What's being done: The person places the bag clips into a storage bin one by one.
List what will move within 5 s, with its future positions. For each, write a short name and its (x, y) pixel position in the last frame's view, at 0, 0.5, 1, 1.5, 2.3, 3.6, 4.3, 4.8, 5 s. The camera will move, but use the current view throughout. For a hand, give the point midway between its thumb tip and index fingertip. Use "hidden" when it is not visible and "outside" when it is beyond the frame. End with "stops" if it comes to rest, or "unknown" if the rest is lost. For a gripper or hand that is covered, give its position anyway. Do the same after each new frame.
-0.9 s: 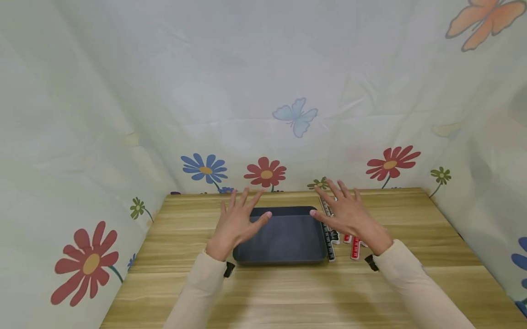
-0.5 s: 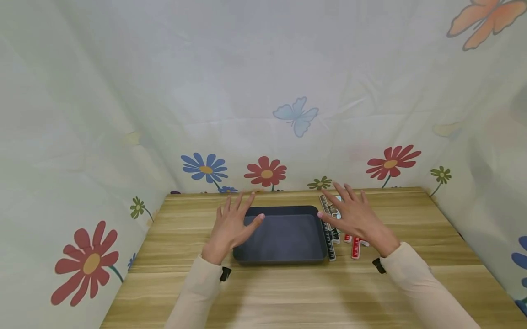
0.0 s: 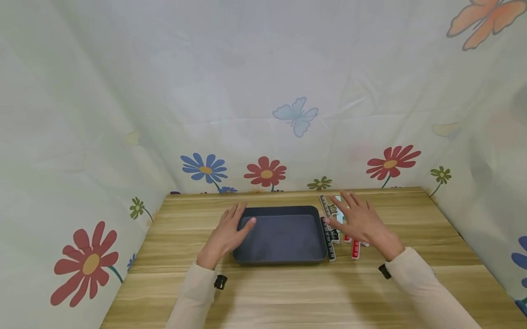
black bag clip: (330, 239) (330, 239) (330, 239) (329, 238) (329, 238) (334, 231) (321, 220) (303, 218) (296, 219)
left hand: (246, 210) (240, 217) (234, 222) stops
right hand: (322, 207) (325, 220) (325, 229) (324, 232) (324, 234) (329, 226) (317, 215) (301, 214) (293, 214)

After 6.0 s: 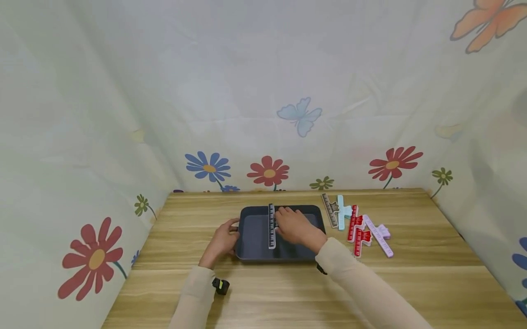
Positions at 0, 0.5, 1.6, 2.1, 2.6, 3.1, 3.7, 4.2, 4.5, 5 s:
black bag clip: (273, 227) (262, 233) (250, 238) stops
right hand: (271, 223) (260, 228) (247, 230) (244, 230) (255, 228) (278, 215) (312, 208) (339, 210) (350, 217) (357, 226)

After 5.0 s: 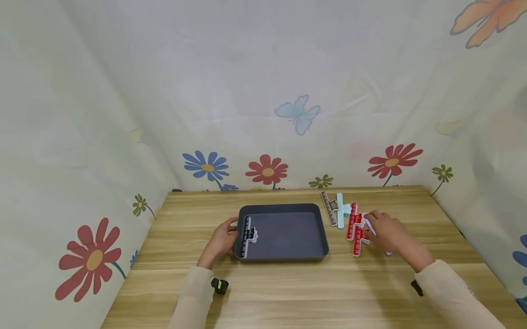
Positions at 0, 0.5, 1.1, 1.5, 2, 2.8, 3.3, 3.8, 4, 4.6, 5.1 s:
red bag clip: (360, 236) (360, 236) (359, 236) (360, 234) (366, 232) (355, 220) (339, 213) (322, 210) (317, 212) (292, 216) (279, 219)
right hand: (357, 224) (357, 232) (354, 233) (356, 231) (363, 229) (351, 217) (335, 211) (319, 208) (313, 208) (290, 213) (277, 218)

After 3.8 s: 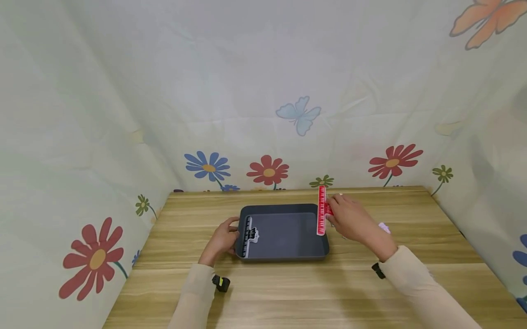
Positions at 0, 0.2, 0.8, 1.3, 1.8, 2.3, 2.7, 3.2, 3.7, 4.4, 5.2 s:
red bag clip: (323, 210) (317, 212) (293, 216) (280, 219) (270, 227) (263, 232) (260, 235) stops
right hand: (320, 208) (314, 208) (291, 213) (278, 218) (267, 221) (261, 227) (258, 229) (256, 229) (261, 226) (280, 213) (324, 205)

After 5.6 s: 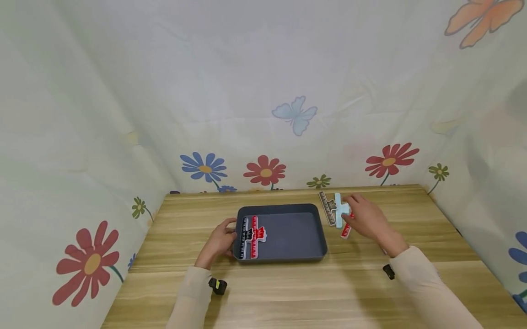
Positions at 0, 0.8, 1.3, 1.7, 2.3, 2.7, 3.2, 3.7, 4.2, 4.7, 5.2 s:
lilac bag clip: (377, 232) (377, 232) (376, 232) (376, 232) (375, 232) (375, 232) (377, 228) (376, 221) (366, 214) (355, 212) (343, 210)
right hand: (336, 207) (361, 221) (368, 224) (369, 225) (369, 227) (370, 227) (372, 224) (371, 219) (362, 213) (352, 212) (340, 209)

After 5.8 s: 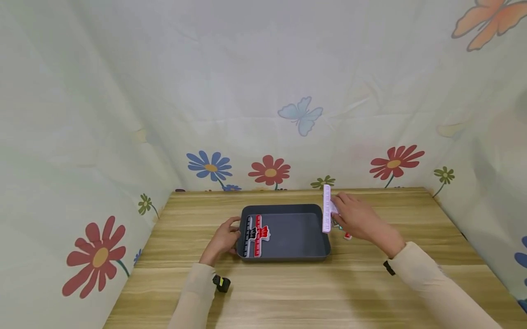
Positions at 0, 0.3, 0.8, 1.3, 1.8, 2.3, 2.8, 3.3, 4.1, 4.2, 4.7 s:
lilac bag clip: (328, 208) (316, 211) (298, 219) (287, 224) (278, 231) (271, 235) stops
right hand: (326, 207) (314, 209) (296, 215) (285, 221) (276, 226) (269, 230) (267, 231) (268, 232) (279, 223) (282, 222) (298, 218)

